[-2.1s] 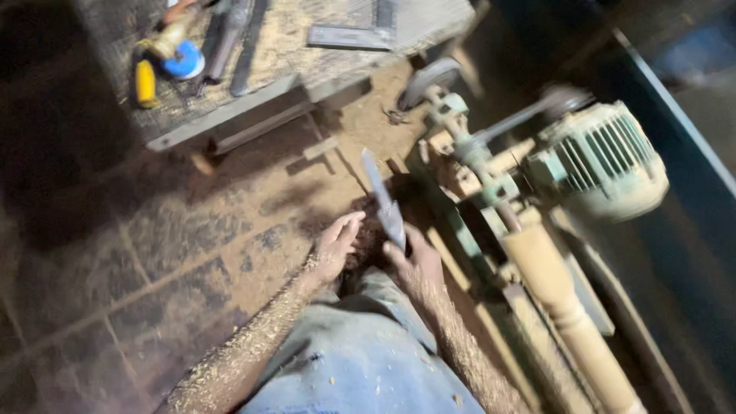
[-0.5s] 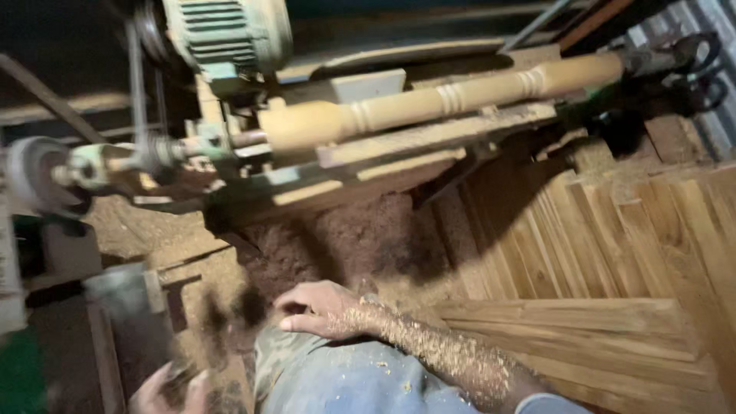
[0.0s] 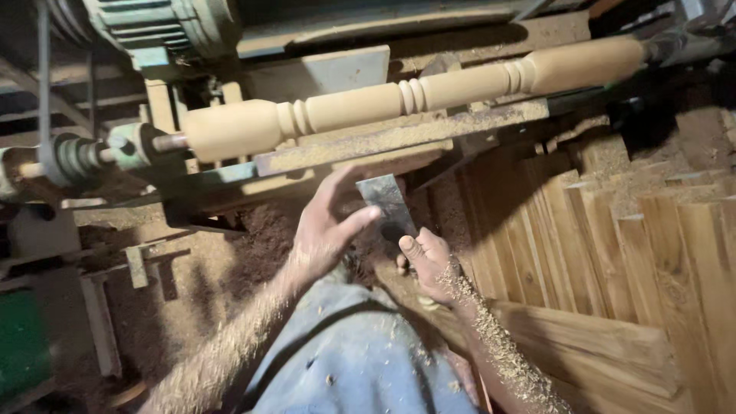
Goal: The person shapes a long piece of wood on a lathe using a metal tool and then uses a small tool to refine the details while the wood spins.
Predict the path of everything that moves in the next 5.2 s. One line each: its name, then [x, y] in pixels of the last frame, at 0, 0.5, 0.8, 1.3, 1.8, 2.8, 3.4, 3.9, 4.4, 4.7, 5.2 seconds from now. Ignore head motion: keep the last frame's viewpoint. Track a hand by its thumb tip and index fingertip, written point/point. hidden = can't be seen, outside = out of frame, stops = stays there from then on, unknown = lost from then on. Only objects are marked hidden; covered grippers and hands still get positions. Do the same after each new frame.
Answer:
flat metal chisel with wooden handle: [394, 221] [394, 210] [392, 200] [398, 196] [397, 193] [401, 191] [402, 188] [398, 189] [399, 191] stops
left hand: [370, 209]/[353, 174] [359, 184]/[371, 192] [365, 188]/[378, 195] [373, 186]/[388, 197] [375, 182]/[387, 198] [379, 176]/[383, 201] [380, 170]/[387, 198] [372, 179]/[388, 195] [374, 181]/[393, 193] [377, 179]/[391, 196] [381, 177]/[386, 201]
right hand: [405, 236]/[402, 251] [399, 229]/[405, 193] [399, 219]/[405, 186] [405, 215]/[411, 181] [406, 216]/[413, 181] [409, 221]/[418, 180] [411, 213]/[418, 178] [409, 212]/[414, 176] [411, 208]/[416, 180] [409, 213]/[417, 182] [414, 215]/[424, 183]

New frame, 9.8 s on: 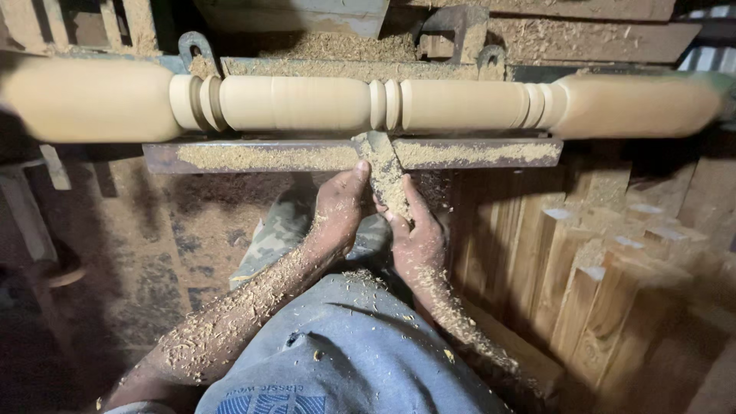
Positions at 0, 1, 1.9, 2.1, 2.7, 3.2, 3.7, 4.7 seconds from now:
flat metal chisel with wooden handle: [389, 183] [392, 180] [389, 183] [391, 183] [389, 181] [391, 179] [390, 183] [381, 199]
left hand: [359, 165]/[379, 180] [366, 158]/[366, 195] [362, 167]/[384, 185] [363, 165]/[383, 183] [366, 159]/[371, 193] [364, 162]/[378, 187] stops
right hand: [393, 216]/[409, 177] [393, 216]/[412, 175] [395, 215]/[409, 175] [392, 213]/[410, 175] [388, 213]/[410, 177] [396, 211]/[413, 171] [400, 211]/[412, 171] [365, 223]/[383, 199]

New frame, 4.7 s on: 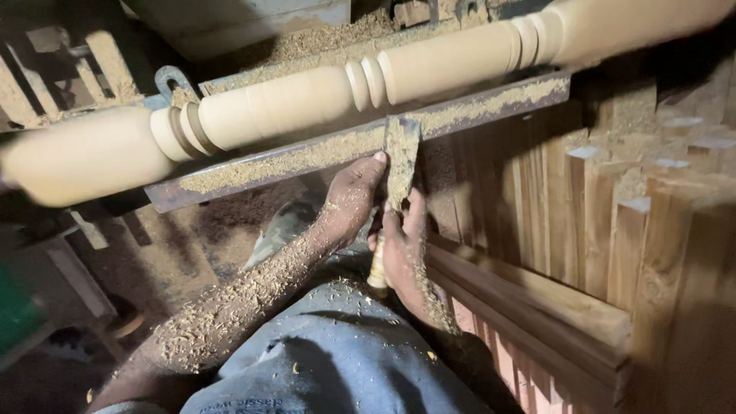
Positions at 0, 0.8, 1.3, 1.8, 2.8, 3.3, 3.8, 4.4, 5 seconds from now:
flat metal chisel with wooden handle: [398, 182] [387, 179] [398, 178] [407, 177] [400, 181] [401, 178] [401, 177] [408, 176] [415, 173]
left hand: [378, 156]/[393, 174] [373, 166]/[391, 173] [387, 162]/[395, 175] [390, 169]/[403, 178] [386, 177]/[397, 182] [386, 174]/[400, 180] [383, 171]/[397, 177] [393, 165]/[408, 178] [399, 163]/[410, 172]
right hand: [384, 209]/[401, 183] [379, 207]/[399, 179] [385, 208]/[411, 181] [391, 202]/[409, 176] [390, 204]/[414, 185] [390, 202]/[408, 185] [388, 202]/[403, 190] [393, 201]/[410, 197] [401, 200]/[410, 187]

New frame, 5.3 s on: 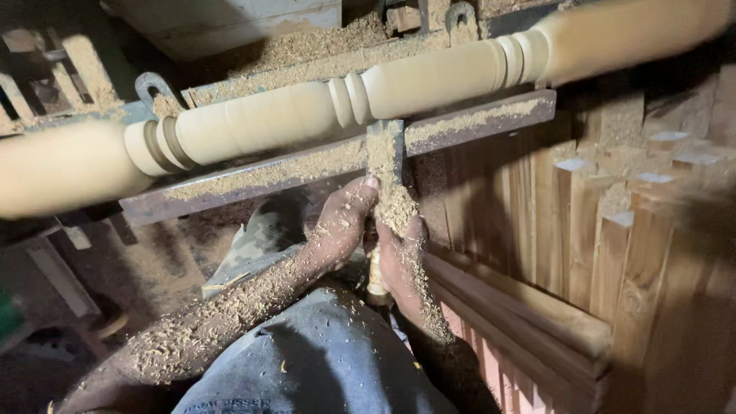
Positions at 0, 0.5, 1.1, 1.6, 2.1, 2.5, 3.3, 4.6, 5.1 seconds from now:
flat metal chisel with wooden handle: [389, 186] [384, 190] [396, 193] [385, 194] [396, 192] [391, 196] [379, 197] [385, 194] [387, 194]
left hand: [370, 184]/[384, 182] [366, 184]/[383, 194] [377, 187]/[396, 192] [368, 187]/[385, 198] [379, 185]/[393, 203] [375, 188]/[391, 198] [363, 197]/[374, 194] [365, 197]/[375, 193] [369, 197]/[380, 192]
right hand: [381, 219]/[400, 198] [379, 222]/[396, 203] [385, 220]/[399, 196] [375, 218]/[393, 192] [382, 217]/[397, 200] [376, 218]/[387, 202] [371, 225]/[387, 203] [381, 227]/[392, 213] [378, 228]/[381, 216]

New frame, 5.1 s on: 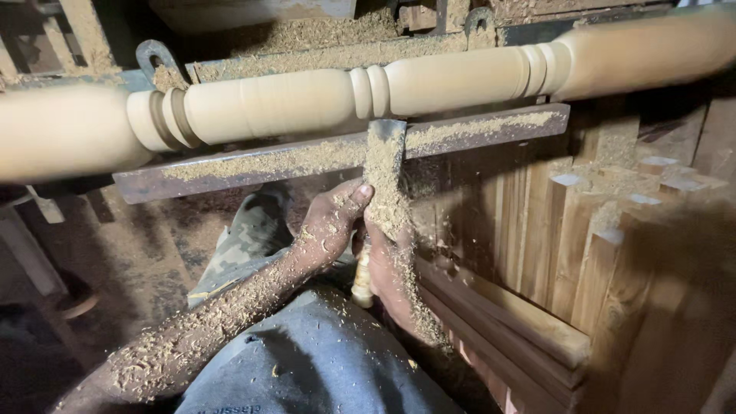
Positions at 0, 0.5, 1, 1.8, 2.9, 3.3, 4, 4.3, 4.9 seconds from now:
flat metal chisel with wooden handle: [383, 189] [386, 190] [392, 188] [387, 187] [390, 194] [389, 191] [392, 185] [389, 184] [403, 187]
left hand: [367, 191]/[377, 186] [368, 186]/[384, 185] [375, 189]/[389, 189] [371, 196]/[383, 188] [360, 182]/[379, 184] [360, 183]/[380, 183] [365, 181]/[380, 180] [360, 176]/[376, 177] [374, 181]/[387, 183]
right hand: [371, 223]/[374, 210] [370, 216]/[376, 201] [381, 224]/[392, 212] [382, 223]/[387, 206] [387, 216]/[381, 214] [392, 214]/[388, 200] [408, 214]/[402, 182] [397, 211]/[400, 190] [412, 215]/[410, 188]

